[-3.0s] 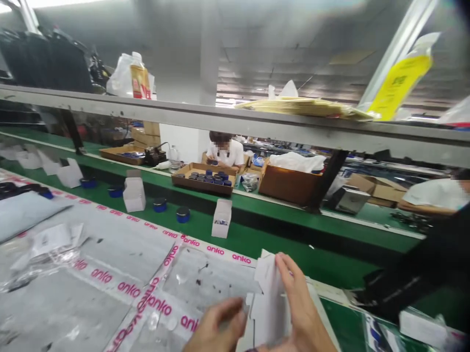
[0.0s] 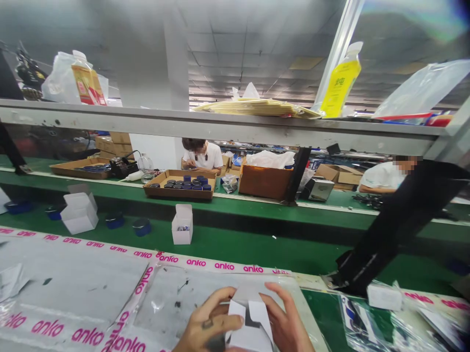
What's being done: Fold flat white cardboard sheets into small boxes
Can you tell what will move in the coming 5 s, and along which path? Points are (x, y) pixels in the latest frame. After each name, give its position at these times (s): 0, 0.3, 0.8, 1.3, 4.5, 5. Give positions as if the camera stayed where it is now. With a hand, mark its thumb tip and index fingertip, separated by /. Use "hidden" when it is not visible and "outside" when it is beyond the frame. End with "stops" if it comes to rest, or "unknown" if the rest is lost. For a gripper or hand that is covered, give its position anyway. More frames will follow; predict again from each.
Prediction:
small white cardboard box: (250, 321) (250, 334) (253, 342) outside outside outside
left hand: outside/(245, 325) outside/(239, 314) outside/(242, 301) outside/(240, 317) outside/(238, 322) outside/(242, 338)
right hand: (282, 325)/(263, 277) (259, 317)/(256, 309) (255, 321)/(255, 302) (254, 339)/(262, 328) unknown

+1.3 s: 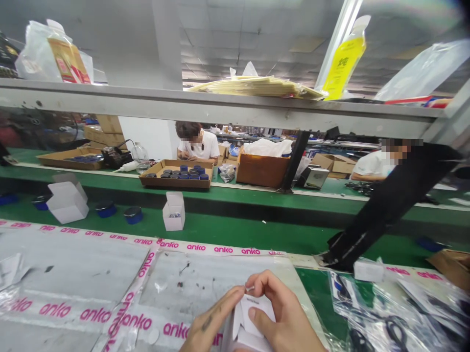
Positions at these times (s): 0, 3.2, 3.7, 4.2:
small white cardboard box: (251, 325) (249, 325) (255, 344) (253, 350)
left hand: outside/(239, 291) (227, 333)/(236, 296) (227, 333)/(240, 310) (230, 331)/(239, 314)

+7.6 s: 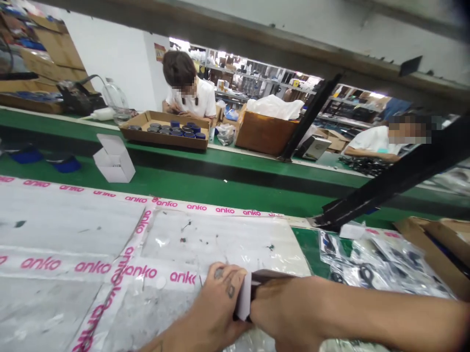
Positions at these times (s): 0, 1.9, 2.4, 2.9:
small white cardboard box: (253, 293) (254, 301) stops
left hand: (251, 315)/(252, 287) (238, 311)/(254, 281) (237, 313)/(254, 281) (228, 298)/(241, 272)
right hand: outside/(275, 334) outside/(265, 351) outside/(270, 342) (339, 277)/(324, 262)

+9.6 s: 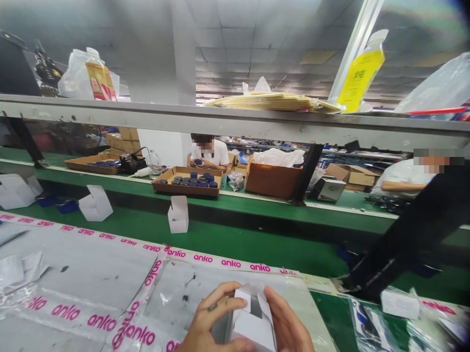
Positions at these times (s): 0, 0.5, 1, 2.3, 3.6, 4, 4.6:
small white cardboard box: (252, 321) (254, 329) (253, 334) (254, 347) (262, 317) (251, 340) (263, 335)
left hand: outside/(247, 309) outside/(250, 327) outside/(250, 330) unknown

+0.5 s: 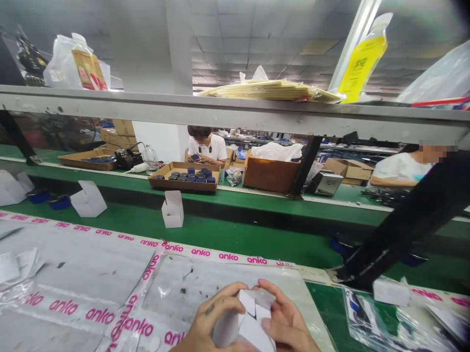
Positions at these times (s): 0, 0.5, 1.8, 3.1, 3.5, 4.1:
small white cardboard box: (251, 319) (249, 324) (251, 336) (259, 307) (248, 328) (260, 323)
right hand: (270, 326)/(261, 282) (258, 320)/(254, 285) outside/(245, 288) (247, 341)/(266, 287) outside/(259, 302) outside

